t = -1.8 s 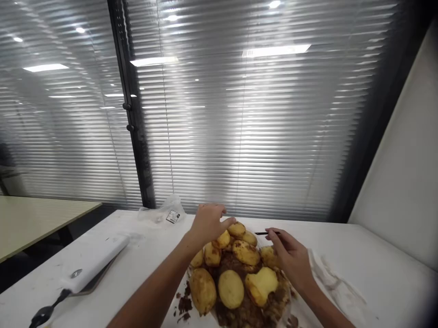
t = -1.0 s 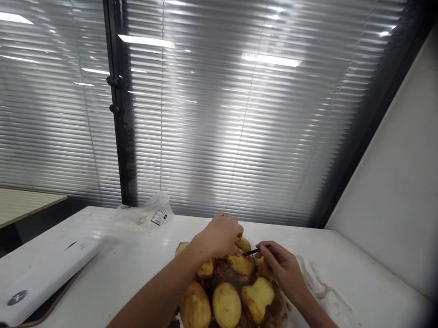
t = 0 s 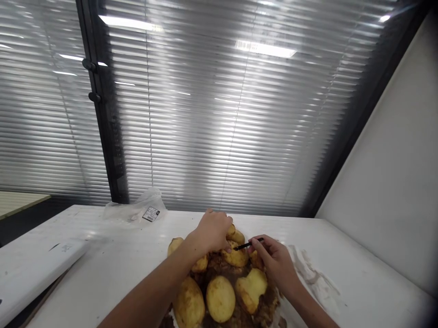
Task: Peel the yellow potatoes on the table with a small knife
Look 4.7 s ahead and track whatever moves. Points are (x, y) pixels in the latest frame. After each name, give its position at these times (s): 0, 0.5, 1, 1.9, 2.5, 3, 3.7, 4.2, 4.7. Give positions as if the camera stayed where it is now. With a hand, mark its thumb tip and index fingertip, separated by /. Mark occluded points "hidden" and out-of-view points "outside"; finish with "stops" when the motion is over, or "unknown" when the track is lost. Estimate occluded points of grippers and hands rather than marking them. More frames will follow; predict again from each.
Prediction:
right hand: (252, 236)/(250, 247) (252, 236)/(253, 249) (253, 236)/(256, 254) (253, 235)/(253, 250) (254, 234)/(252, 246) (249, 244)/(247, 251) (248, 244)/(259, 263) (251, 243)/(260, 264) (251, 243)/(263, 262)

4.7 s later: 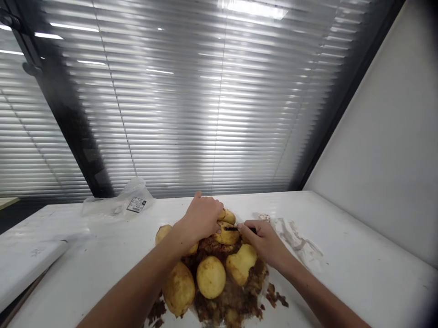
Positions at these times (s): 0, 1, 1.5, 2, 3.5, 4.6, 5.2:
right hand: (239, 223)/(252, 238) (237, 230)/(249, 245) (238, 226)/(241, 242) (238, 225)/(241, 240) (238, 225)/(245, 243) stops

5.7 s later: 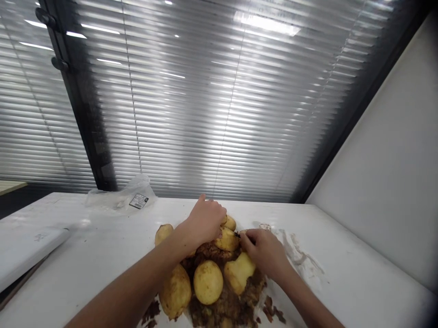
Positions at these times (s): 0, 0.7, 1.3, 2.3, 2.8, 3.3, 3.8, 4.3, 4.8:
small black knife: (239, 234) (238, 236) (235, 238) (237, 236) (234, 239) (243, 237) (250, 225) (254, 219) (247, 223)
right hand: (241, 234)/(248, 251) (240, 235)/(250, 252) (237, 236)/(246, 255) (239, 236)/(249, 252) (236, 236)/(247, 253) (242, 236)/(250, 253) (251, 224)/(259, 243) (256, 218)/(256, 233) (251, 216)/(251, 235)

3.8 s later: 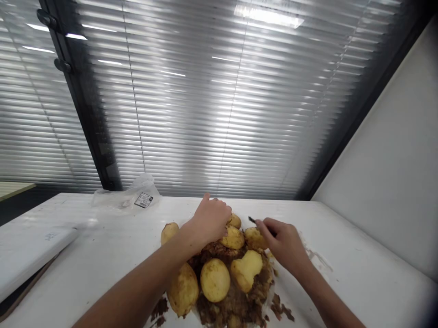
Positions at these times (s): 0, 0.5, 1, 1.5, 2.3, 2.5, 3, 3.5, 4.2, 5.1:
small black knife: (256, 222) (259, 216) (253, 220) (256, 219) (255, 219) (255, 219) (255, 219) (256, 220) (244, 222) (242, 221)
oval yellow potato: (230, 216) (230, 216) (230, 216) (221, 215) (226, 214) (228, 214) (237, 219) (235, 217) (245, 217) (246, 217)
left hand: (225, 233)/(224, 219) (226, 230)/(225, 214) (226, 230)/(229, 212) (223, 223)/(227, 202) (219, 206)/(219, 203) (220, 205)/(222, 202) (229, 211)/(226, 205) (227, 226)/(224, 208) (228, 223)/(228, 213) (229, 223)/(226, 214)
right hand: (257, 221)/(265, 239) (262, 215)/(262, 230) (257, 213)/(257, 232) (259, 212)/(258, 230) (259, 211)/(259, 231) (259, 212)/(258, 231) (259, 212)/(258, 232) (259, 212)/(258, 232) (247, 222)/(248, 236) (245, 220)/(240, 232)

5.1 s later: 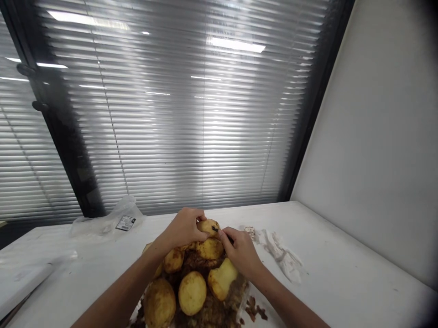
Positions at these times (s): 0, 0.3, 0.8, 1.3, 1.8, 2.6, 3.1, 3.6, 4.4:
right hand: (220, 231)/(219, 243) (225, 227)/(225, 242) (223, 229)/(225, 245) (221, 230)/(223, 247) (225, 231)/(227, 247) (217, 234)/(217, 248) (218, 235)/(219, 248) (224, 230)/(224, 244) (219, 233)/(218, 245)

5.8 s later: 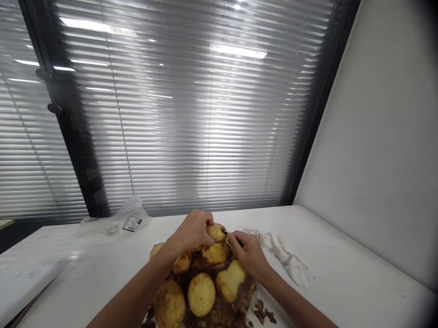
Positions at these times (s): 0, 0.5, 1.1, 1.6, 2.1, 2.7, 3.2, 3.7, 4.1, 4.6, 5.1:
small black knife: (229, 234) (227, 233) (228, 232) (238, 226) (246, 218) (235, 226) (234, 244) (235, 246) (238, 249) (242, 239) (239, 245)
yellow potato with brown patches: (216, 253) (216, 253) (216, 253) (216, 253) (216, 253) (221, 258) (222, 261) stops
left hand: (210, 240)/(212, 230) (211, 241)/(212, 230) (210, 241)/(212, 229) (211, 240)/(211, 229) (212, 237)/(208, 229) (220, 278)/(214, 266) (221, 278)/(216, 261) (220, 277)/(217, 268) (223, 274)/(219, 263) (224, 275)/(219, 265) (223, 277)/(218, 251)
right hand: (229, 233)/(231, 249) (229, 231)/(230, 246) (228, 231)/(229, 247) (238, 225)/(236, 236) (248, 220)/(245, 230) (237, 229)/(232, 235) (231, 244)/(227, 245) (237, 247)/(231, 251) (236, 251)/(228, 256) (241, 230)/(239, 241) (235, 240)/(239, 250)

